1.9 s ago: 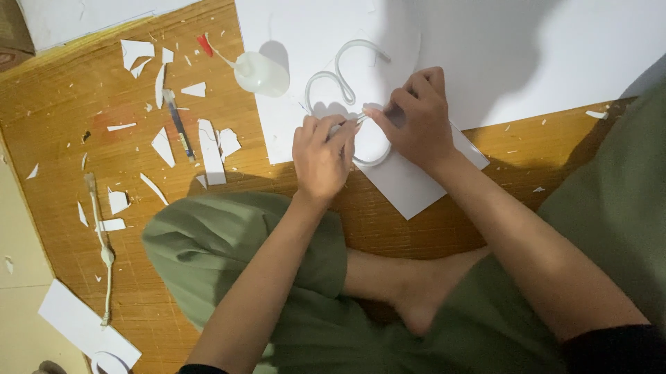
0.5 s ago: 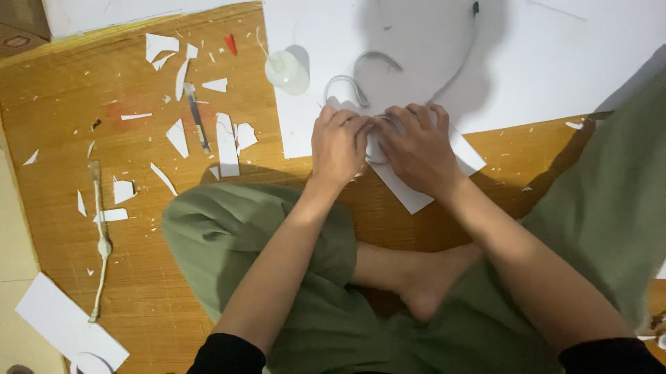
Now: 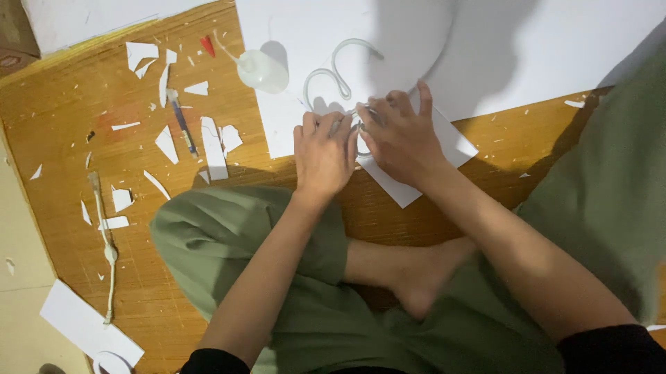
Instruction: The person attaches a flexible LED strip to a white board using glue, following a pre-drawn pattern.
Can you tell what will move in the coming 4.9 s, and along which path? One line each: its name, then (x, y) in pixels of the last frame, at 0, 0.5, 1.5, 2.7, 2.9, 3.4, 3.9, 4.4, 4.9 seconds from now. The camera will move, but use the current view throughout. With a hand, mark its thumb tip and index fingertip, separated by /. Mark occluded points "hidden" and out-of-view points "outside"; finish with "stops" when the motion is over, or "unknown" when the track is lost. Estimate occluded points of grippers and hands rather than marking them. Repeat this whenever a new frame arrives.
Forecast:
flexible white LED strip: (356, 110) (364, 105) (366, 99) (362, 102) (363, 101) (363, 99) (355, 109) (361, 101) (360, 97)
left hand: (357, 130)/(353, 118) (345, 136)/(348, 116) (346, 134)/(340, 108) (337, 135)/(323, 121) (349, 141)/(335, 126) (344, 132)/(340, 125) (341, 135)/(336, 127) (351, 135)/(335, 124) (351, 133)/(336, 124)
right hand: (366, 129)/(363, 111) (407, 89)/(400, 82) (399, 75)/(423, 69) (405, 78)/(404, 51) (412, 78)/(400, 57) (352, 142)/(345, 111) (363, 127)/(355, 91) (404, 63)/(399, 51) (402, 71)/(424, 64)

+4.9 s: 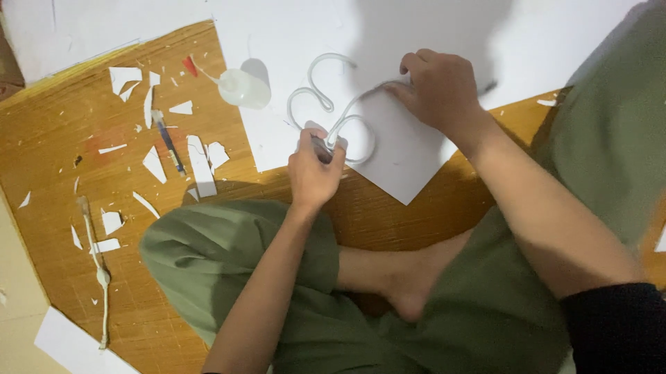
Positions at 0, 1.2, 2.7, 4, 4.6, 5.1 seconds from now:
flexible white LED strip: (348, 108) (359, 96) (366, 102) (361, 128) stops
small white pattern board: (383, 125) (394, 119) (404, 111) (391, 121) stops
left hand: (341, 144)/(326, 136) (361, 97)/(363, 79) (365, 107)/(354, 73) (361, 108)/(369, 93) (361, 104)/(368, 94) (362, 105)/(371, 87)
right hand: (387, 81)/(409, 74) (400, 77)/(412, 41) (361, 56)/(352, 50) (411, 86)/(394, 78) (410, 85)/(391, 83) (406, 83)/(405, 82)

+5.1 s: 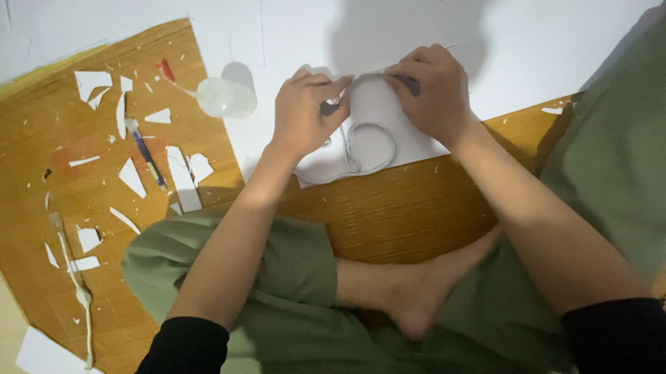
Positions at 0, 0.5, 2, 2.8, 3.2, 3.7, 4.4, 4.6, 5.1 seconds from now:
left hand: (344, 100)/(353, 80) (343, 93)/(355, 82) (346, 104)/(351, 80) (336, 100)/(352, 85) (337, 96)/(352, 86) (301, 101)/(304, 87) (350, 88)/(339, 63) (341, 96)/(347, 79) (343, 92)/(346, 86)
right hand: (390, 76)/(389, 75) (410, 79)/(397, 75) (395, 94)/(403, 99) (396, 98)/(397, 94) (399, 94)/(383, 88) (398, 95)/(379, 88) (398, 92)/(382, 86) (398, 93)/(385, 90) (393, 89)/(388, 94)

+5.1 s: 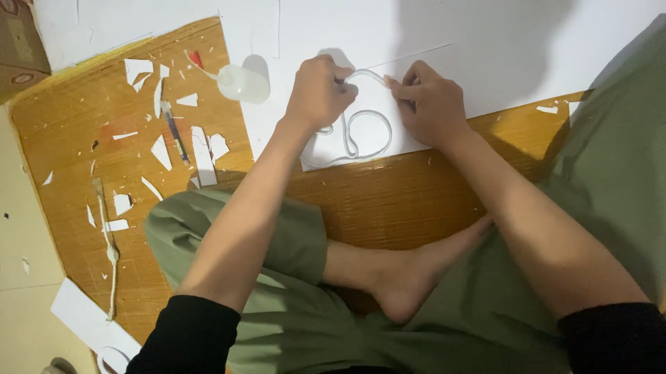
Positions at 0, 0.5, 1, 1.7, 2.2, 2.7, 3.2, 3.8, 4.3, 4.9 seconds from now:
translucent glue bottle: (243, 84) (243, 84) (243, 84) (241, 78) (361, 187) (368, 164) (370, 147) (382, 133) (367, 140) (367, 149)
left hand: (347, 89)/(352, 83) (345, 89)/(351, 85) (344, 94)/(336, 62) (263, 86)/(235, 68) (374, 181)/(358, 177) (373, 148)/(370, 165) (372, 132)/(376, 141) (387, 119)/(389, 134) (379, 131)/(371, 144) (378, 154)/(355, 163)

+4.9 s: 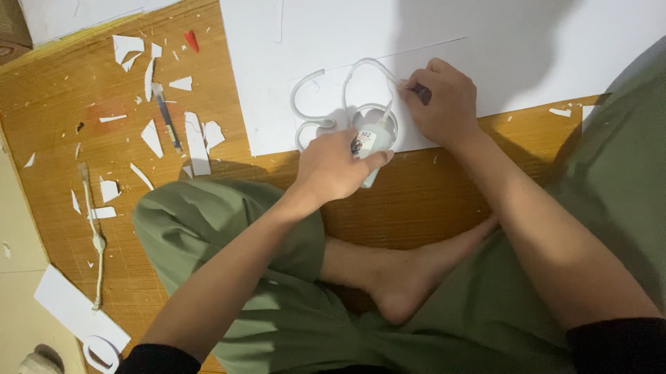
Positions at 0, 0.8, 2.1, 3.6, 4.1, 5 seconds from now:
flexible white LED strip: (344, 100) (345, 97) (349, 98) (345, 111) stops
translucent glue bottle: (371, 148) (351, 154) (327, 119) (236, 81) stops
left hand: (383, 154)/(358, 161) (358, 143)/(358, 160) (345, 134)/(322, 110) (349, 72)/(359, 70) (348, 77)/(362, 72) (354, 77)/(360, 64)
right hand: (404, 88)/(409, 93) (405, 87)/(408, 90) (403, 88)/(407, 90) (405, 93)/(401, 80) (403, 89)/(392, 81) (403, 89)/(393, 76)

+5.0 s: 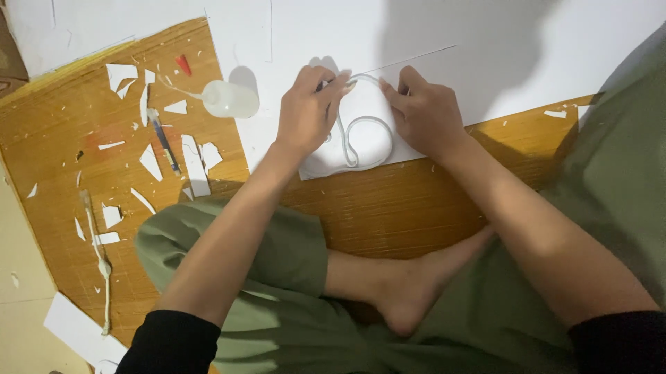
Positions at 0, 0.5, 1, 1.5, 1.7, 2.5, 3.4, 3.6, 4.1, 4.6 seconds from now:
translucent glue bottle: (230, 100) (230, 100) (230, 100) (230, 100) (230, 100) (230, 100) (230, 100) (230, 100) (291, 108) (426, 172)
left hand: (344, 87)/(350, 73) (349, 100)/(356, 72) (344, 93)/(361, 79) (347, 89)/(358, 77) (339, 84)/(351, 64) (338, 98)/(338, 96) (184, 152)/(208, 160) (171, 148)/(185, 143) (259, 151)/(277, 149) (310, 103)/(312, 97)
right hand: (393, 96)/(382, 83) (393, 90)/(384, 80) (394, 92)/(383, 89) (408, 106)/(407, 85) (396, 90)/(385, 68) (377, 98)/(370, 71) (249, 143)/(253, 78) (213, 122)/(228, 59) (275, 134)/(297, 80) (404, 188)/(432, 155)

